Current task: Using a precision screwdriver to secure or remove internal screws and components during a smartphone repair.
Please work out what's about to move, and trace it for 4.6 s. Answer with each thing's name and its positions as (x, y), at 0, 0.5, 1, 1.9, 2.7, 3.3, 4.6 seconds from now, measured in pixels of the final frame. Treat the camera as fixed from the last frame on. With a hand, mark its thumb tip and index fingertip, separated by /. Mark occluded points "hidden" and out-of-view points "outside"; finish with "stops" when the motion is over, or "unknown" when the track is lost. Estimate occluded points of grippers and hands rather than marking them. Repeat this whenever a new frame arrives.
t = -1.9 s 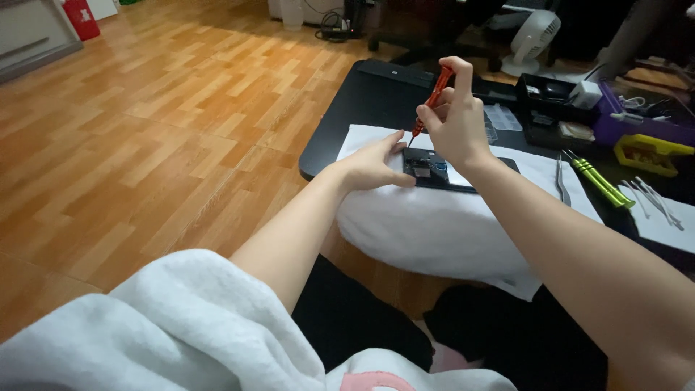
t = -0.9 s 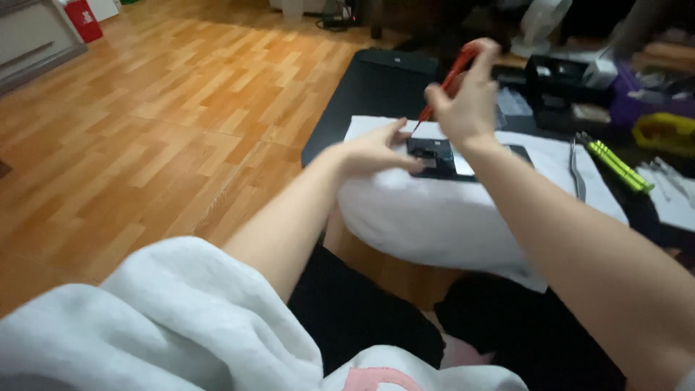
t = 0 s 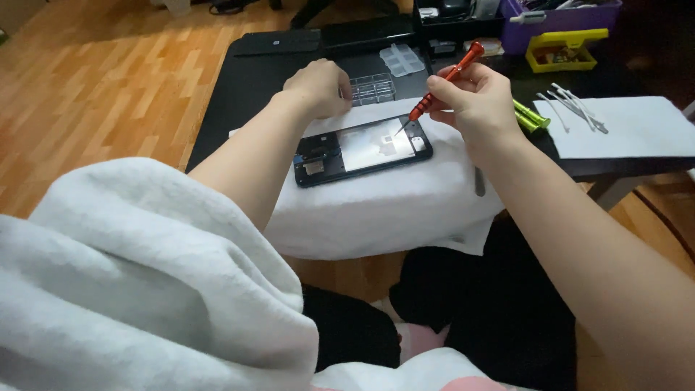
red precision screwdriver: (443, 84) (424, 89) (417, 93) (415, 94) (426, 85) (413, 65) (378, 43)
left hand: (347, 108)/(352, 105) (342, 108)/(349, 107) (346, 110)/(349, 110) (338, 106)/(342, 103) (341, 106)/(341, 102) (338, 88)/(342, 88) (309, 109)/(326, 108)
right hand: (429, 81)/(436, 74) (410, 86)/(418, 80) (403, 88)/(410, 85) (402, 91)/(407, 88) (413, 69)/(417, 86) (406, 50)/(394, 64) (332, 53)/(341, 57)

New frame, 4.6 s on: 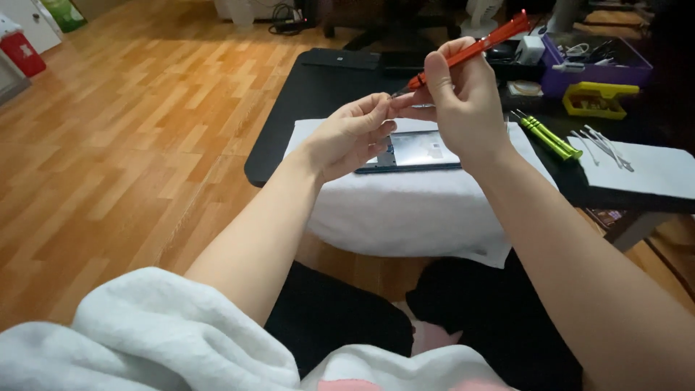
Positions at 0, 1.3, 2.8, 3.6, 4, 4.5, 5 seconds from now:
red precision screwdriver: (463, 54) (392, 110) (385, 114) (384, 105) (378, 116) stops
left hand: (389, 102)/(399, 105) (380, 169)/(379, 163) (368, 170)/(375, 164) (356, 145)/(364, 130) (360, 144)/(369, 132) stops
right hand: (426, 56)/(427, 63) (376, 132)/(381, 126) (368, 139)/(376, 136) (366, 141)/(387, 69) (379, 132)/(376, 70) (383, 135)/(384, 65) (371, 144)/(374, 71)

